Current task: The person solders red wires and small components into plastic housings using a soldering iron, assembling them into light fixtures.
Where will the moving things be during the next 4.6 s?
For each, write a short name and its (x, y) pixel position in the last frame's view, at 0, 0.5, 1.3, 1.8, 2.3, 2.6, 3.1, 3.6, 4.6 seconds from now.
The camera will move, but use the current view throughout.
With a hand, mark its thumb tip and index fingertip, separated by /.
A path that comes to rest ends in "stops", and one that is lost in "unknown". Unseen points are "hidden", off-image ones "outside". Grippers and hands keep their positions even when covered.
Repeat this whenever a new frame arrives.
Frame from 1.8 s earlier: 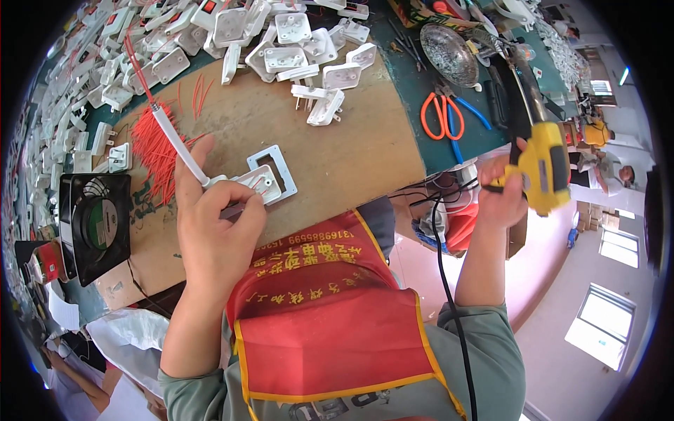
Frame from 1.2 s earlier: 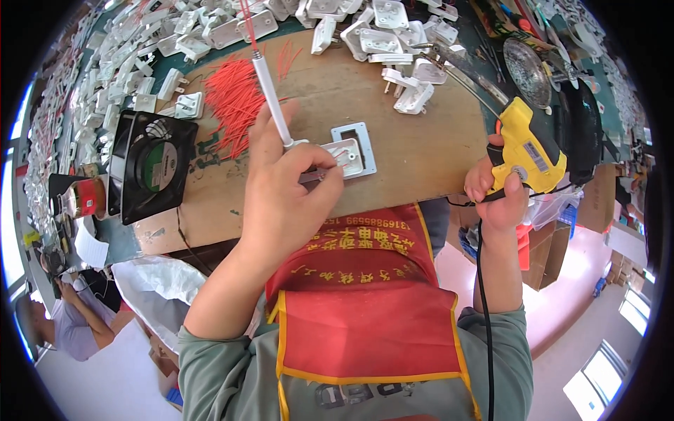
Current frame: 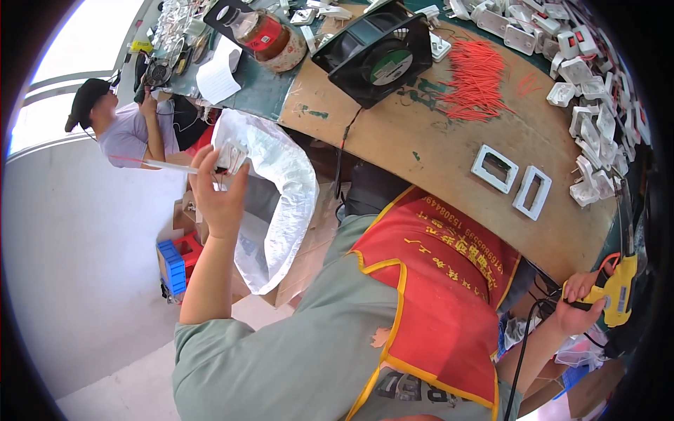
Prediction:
white plastic plug base: hidden hidden (554, 113) (525, 190) stops
left hand: (249, 171)/(223, 152) (332, 173)/(324, 147) (542, 125)/(532, 112) (503, 197)/(532, 187) (516, 190)/(536, 169) (492, 110)/(501, 93) (476, 101)/(483, 93) (517, 89)/(515, 81) unknown

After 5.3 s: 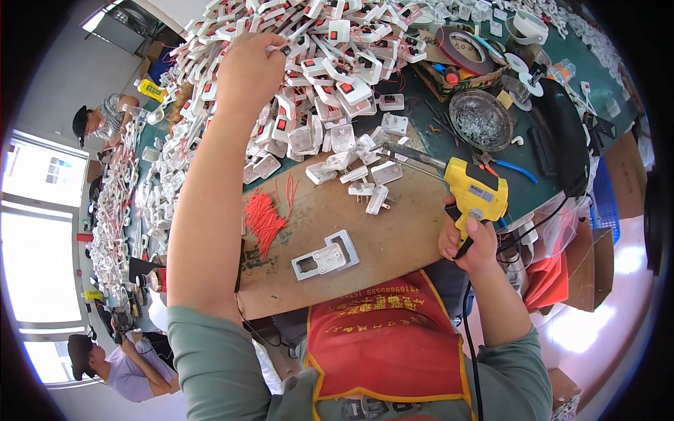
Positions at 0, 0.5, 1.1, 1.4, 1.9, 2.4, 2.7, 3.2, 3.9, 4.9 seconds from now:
yellow soldering gun: (474, 192) (476, 191) (479, 191) (484, 186) (484, 185) stops
white switch housing with stem: (272, 49) (279, 51) (276, 230) (300, 272) (298, 278) (299, 260) (297, 258) (308, 247) (299, 261) (289, 266)
left hand: (273, 53)/(277, 43) (281, 57)/(273, 51) (277, 242)/(269, 233) (304, 277)/(290, 268) (313, 233)/(308, 214) (283, 237)/(274, 221) (280, 218)/(270, 200) (300, 208)/(289, 200) (290, 242)/(280, 231) (262, 206)/(267, 203)

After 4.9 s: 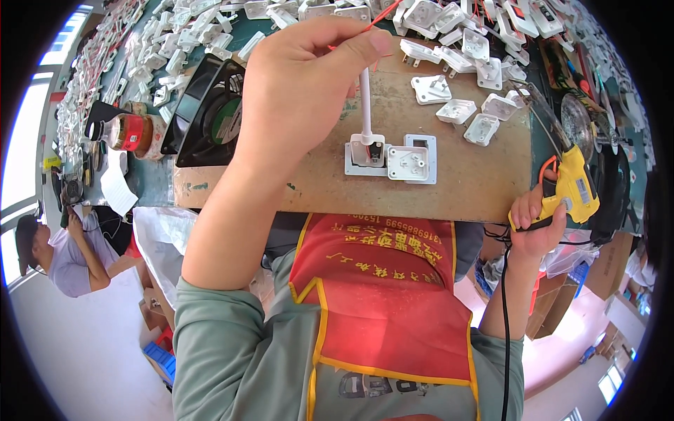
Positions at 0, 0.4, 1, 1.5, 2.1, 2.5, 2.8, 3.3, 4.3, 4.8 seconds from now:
yellow soldering gun: (575, 187) (574, 186) (572, 187) (573, 187) (574, 190) (572, 190) (569, 197) (546, 234) (533, 230) (532, 227)
white switch housing with stem: (368, 151) (368, 149) (371, 149) (373, 148) (370, 148) (372, 148) (372, 142) (366, 140) (363, 136) (362, 135)
left hand: (385, 44)/(377, 49) (361, 175)/(358, 155) (366, 165)/(363, 159) (368, 163)/(363, 164) (359, 175)/(361, 168) (359, 179)/(376, 173) (392, 167)/(396, 158) (396, 169)/(397, 163) (407, 161)/(403, 158) (407, 162)/(403, 161)
right hand: (567, 204)/(546, 169) (568, 207)/(546, 169) (568, 210)/(546, 171) (568, 209)/(546, 171) (568, 212)/(545, 172) (565, 211)/(543, 172) (560, 224)/(538, 179) (530, 272)/(511, 211) (524, 267)/(499, 226) (523, 266)/(500, 233)

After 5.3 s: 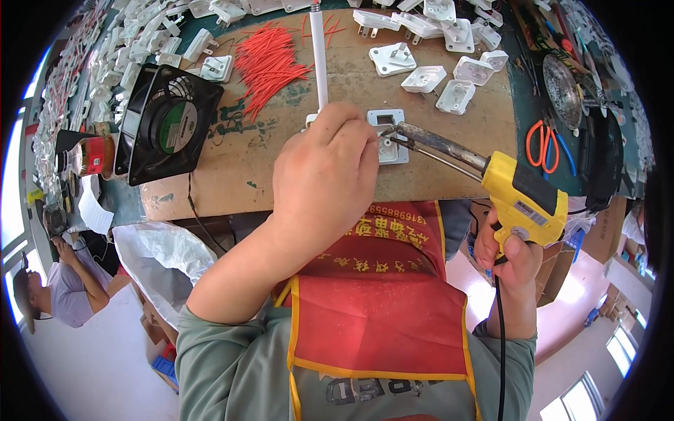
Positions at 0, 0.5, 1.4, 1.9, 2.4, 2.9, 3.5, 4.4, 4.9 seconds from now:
yellow soldering gun: (522, 200) (523, 200) (524, 202) (543, 206) (542, 207) (545, 208) (542, 208) (536, 208) (530, 209)
white switch housing with stem: (315, 121) (315, 121) hidden hidden hidden (330, 124) stops
right hand: (514, 244)/(489, 212) (514, 243)/(488, 201) (516, 246)/(486, 198) (532, 251)/(501, 199) (532, 251)/(500, 200) (534, 254)/(502, 199) (533, 255)/(499, 198) (526, 254)/(493, 202) (522, 256)/(486, 200)

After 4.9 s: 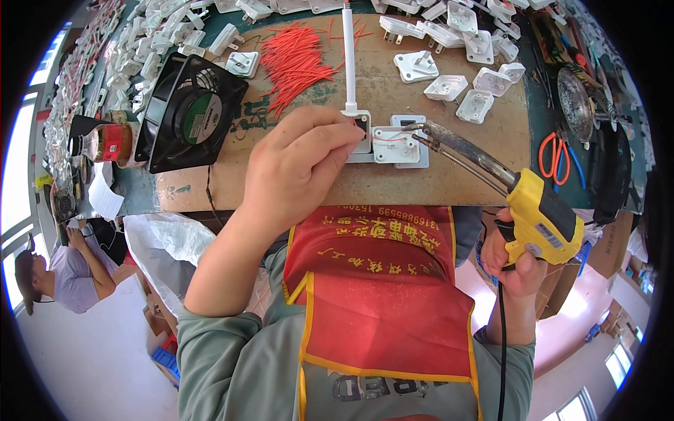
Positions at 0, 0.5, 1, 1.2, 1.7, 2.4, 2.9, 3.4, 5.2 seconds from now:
yellow soldering gun: (541, 218) (536, 212) (536, 210) (539, 211) (537, 213) (529, 216) (529, 213) (523, 215) (511, 216)
left hand: (348, 144)/(351, 133) (343, 124)/(334, 112) (355, 102)/(360, 87) (349, 127)/(361, 109) (336, 152)/(343, 139) (346, 156)/(360, 148) (343, 155)/(359, 149) (345, 153)/(345, 144) (350, 148)/(348, 142)
right hand: (532, 263)/(499, 208) (527, 263)/(491, 202) (526, 258)/(493, 201) (527, 257)/(494, 201) (527, 261)/(494, 205) (513, 266)/(483, 205) (514, 264)/(485, 203) (509, 267)/(480, 205) (496, 265)/(472, 214)

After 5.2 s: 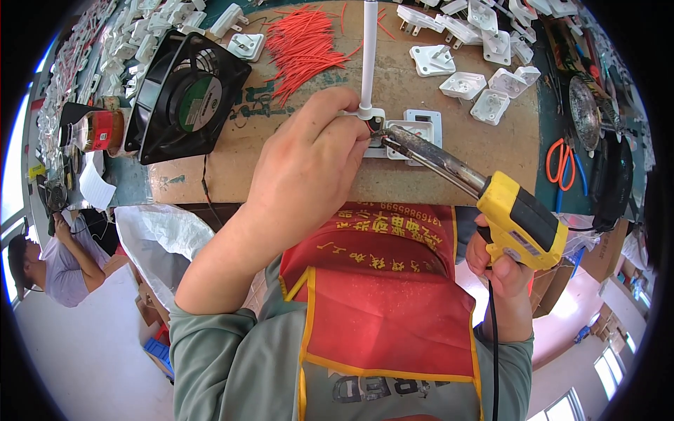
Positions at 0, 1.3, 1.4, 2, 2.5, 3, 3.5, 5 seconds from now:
yellow soldering gun: (520, 221) (611, 228) (621, 245) (587, 197) (568, 215) (553, 226) (529, 243) (511, 238)
short red wire: hidden hidden hidden hidden hidden hidden (324, 102) (371, 141)
left hand: (361, 142)/(360, 135) (351, 144)/(352, 137) (351, 144)/(352, 136) (332, 130)/(331, 115) (302, 90)/(294, 77) (311, 68)/(308, 65) (309, 115)/(312, 106) (357, 155)/(353, 147)
right hand: (505, 271)/(480, 216) (592, 244)/(587, 197) (601, 236)/(603, 200) (576, 218)/(561, 174) (551, 246)/(529, 187) (535, 265)/(514, 197) (508, 287)/(495, 215) (474, 282)/(472, 230)

